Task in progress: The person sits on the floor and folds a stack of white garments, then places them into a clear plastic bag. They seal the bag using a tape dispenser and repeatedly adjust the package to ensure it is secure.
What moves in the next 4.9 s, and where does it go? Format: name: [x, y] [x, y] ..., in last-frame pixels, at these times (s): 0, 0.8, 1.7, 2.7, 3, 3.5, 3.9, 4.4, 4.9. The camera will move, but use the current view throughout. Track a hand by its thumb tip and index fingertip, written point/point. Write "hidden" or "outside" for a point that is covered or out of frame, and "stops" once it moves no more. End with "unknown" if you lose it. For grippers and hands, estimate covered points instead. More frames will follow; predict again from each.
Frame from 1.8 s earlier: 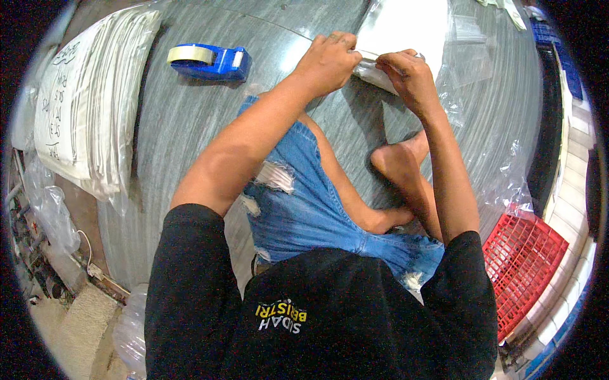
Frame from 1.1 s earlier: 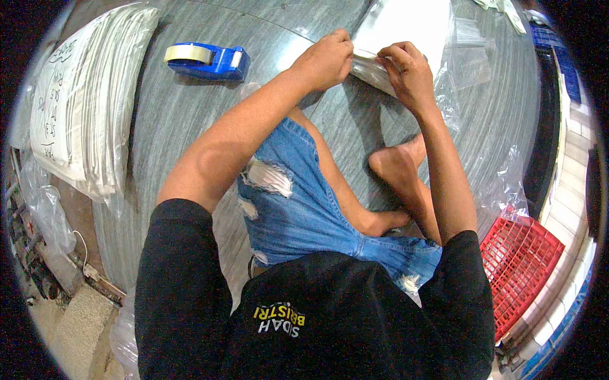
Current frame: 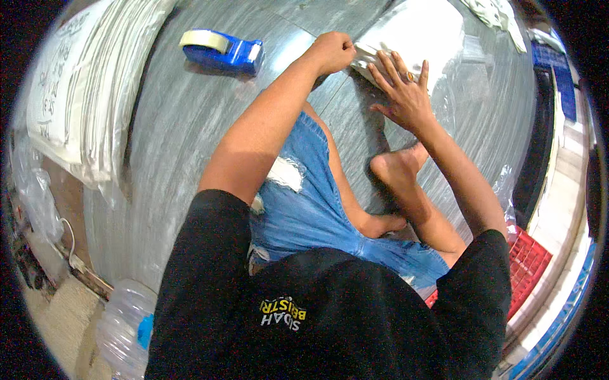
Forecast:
stack of folded white garments in clear plastic bag: [411, 40] [518, 144] [462, 77] [441, 56] [420, 41] [405, 43] [423, 47] [420, 48] [411, 55]
left hand: [354, 50]/[347, 49] [488, 342]/[508, 293] [407, 105]/[428, 71] [418, 111]/[429, 96] [375, 35]/[344, 19] [383, 49]/[361, 55] [379, 48]/[370, 53] [337, 38]/[340, 50] [350, 92]/[320, 84]
right hand: [374, 102]/[371, 63] [430, 137]/[448, 139] [442, 125]/[444, 125] [438, 116]/[453, 104] [456, 68]/[443, 77] [449, 80]/[438, 87] [456, 95]/[429, 96] [425, 88]/[412, 84] [402, 75]/[396, 80]

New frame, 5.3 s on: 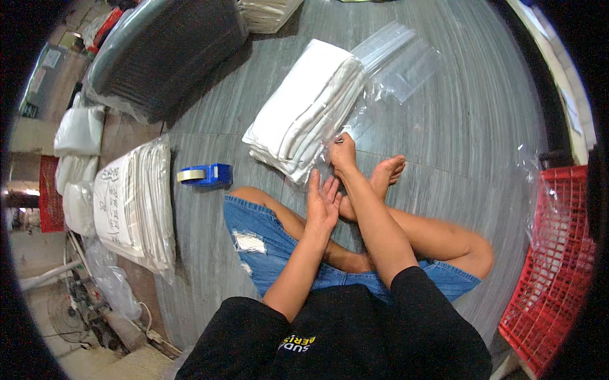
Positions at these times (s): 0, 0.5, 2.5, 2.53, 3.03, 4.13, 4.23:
stack of folded white garments in clear plastic bag: [304, 107] [299, 118] [339, 100] [339, 102] [338, 100] [332, 107] [334, 110]
left hand: [309, 174]/[320, 175] [301, 168]/[308, 167] [314, 172]/[311, 170] [317, 171]/[312, 169] [323, 137]/[324, 146] [308, 131]/[306, 132] [305, 130]/[306, 137]
right hand: [323, 141]/[326, 144] [356, 98]/[358, 103] [404, 117]/[409, 121] [405, 116]/[409, 120] [391, 123]/[393, 128] [375, 103]/[379, 118] [379, 109]/[382, 127]

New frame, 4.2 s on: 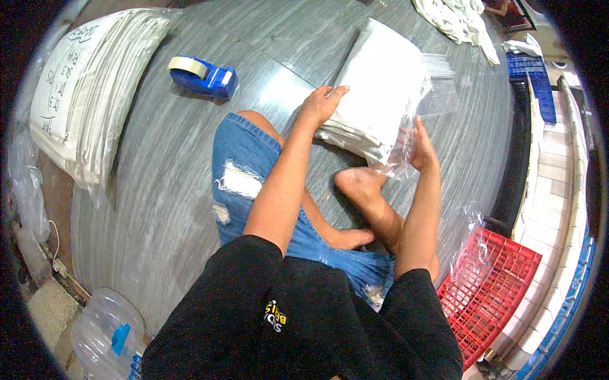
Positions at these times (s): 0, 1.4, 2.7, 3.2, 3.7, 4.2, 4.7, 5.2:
left hand: [346, 90]/[329, 93] [355, 143]/[350, 144] [345, 123]/[327, 121] [342, 112]/[339, 112] [344, 110]/[344, 109] [350, 125]/[347, 121] [345, 107]/[345, 109] [331, 103]/[333, 114]
right hand: [414, 117]/[400, 129] [420, 107]/[425, 106] [427, 73]/[428, 82] [365, 75]/[377, 52] [360, 76]/[376, 52] [359, 98]/[384, 69] [405, 117]/[434, 111] [389, 156]/[390, 158]

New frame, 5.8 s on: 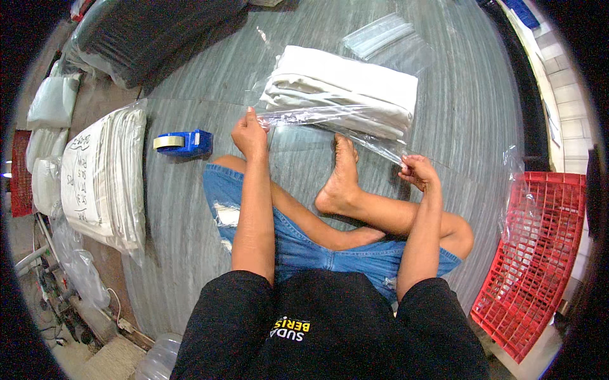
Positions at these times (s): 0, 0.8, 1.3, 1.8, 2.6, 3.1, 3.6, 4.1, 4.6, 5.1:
stack of folded white garments in clear plastic bag: [340, 93] [349, 95] [349, 95] [348, 99] [346, 102] [346, 101] [344, 100] [345, 101] [352, 100] [353, 91]
left hand: [250, 107]/[260, 120] [281, 114]/[291, 102] [271, 116]/[294, 105] [245, 122]/[258, 111] [267, 120]/[285, 111] [269, 122]/[287, 112] [282, 144]/[288, 138] [280, 133]/[290, 124] [306, 145]/[310, 138] [362, 153]/[355, 146]
right hand: [402, 154]/[402, 159] [400, 150]/[402, 137] [396, 164]/[397, 150] [404, 170]/[401, 159] [387, 156]/[381, 150] [386, 162]/[381, 150] [393, 160]/[393, 152] [383, 153]/[378, 148] [402, 129]/[399, 123] [408, 107]/[405, 99]

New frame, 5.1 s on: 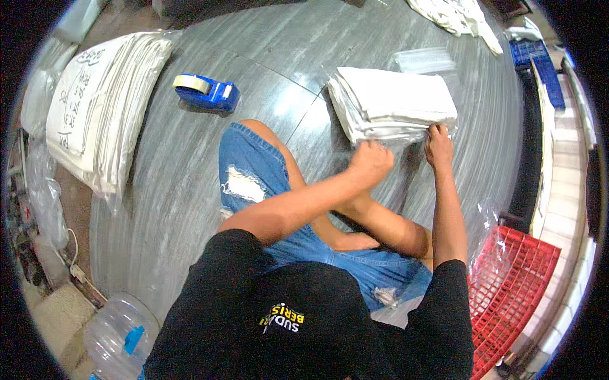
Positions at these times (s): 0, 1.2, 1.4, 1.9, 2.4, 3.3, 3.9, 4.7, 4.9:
stack of folded white garments in clear plastic bag: [392, 104] [411, 120] [391, 118] [396, 123] [396, 120] [378, 91] [372, 83] [361, 77] [357, 74]
left hand: [384, 164]/[379, 155] [412, 219]/[414, 200] [386, 213]/[369, 201] [395, 110]/[347, 95] [387, 103]/[362, 103] [345, 66]/[351, 72] [361, 101]/[352, 101] [343, 87]/[353, 96] [344, 92]/[351, 103]
right hand: [432, 138]/[432, 129] [429, 146]/[409, 143] [422, 141]/[403, 141] [440, 160]/[431, 168] [420, 131]/[412, 135] [424, 76]/[420, 83] [381, 150]/[407, 112] [379, 142]/[418, 113] [378, 134]/[400, 112]

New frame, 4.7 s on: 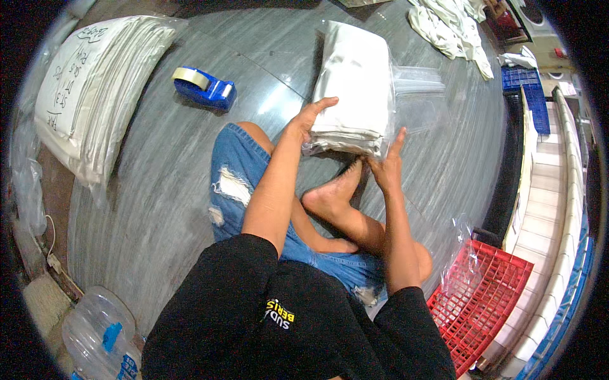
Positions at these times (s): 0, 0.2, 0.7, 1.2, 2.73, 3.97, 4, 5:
stack of folded white garments in clear plastic bag: [353, 90] [349, 87] [345, 91] [345, 91] [330, 105] [338, 98] [342, 99] [326, 97]
left hand: [335, 99]/[342, 108] [335, 104]/[339, 114] [324, 102]/[331, 111] [323, 101]/[331, 110] [333, 100]/[300, 78] [323, 43]/[325, 53] [324, 42]/[327, 53] [327, 50]/[290, 29]
right hand: [363, 154]/[404, 130] [363, 146]/[386, 128] [385, 159]/[381, 159] [372, 142]/[368, 140] [353, 125]/[352, 122] [359, 100]/[355, 97] [359, 101]/[356, 98] [372, 131]/[369, 131]

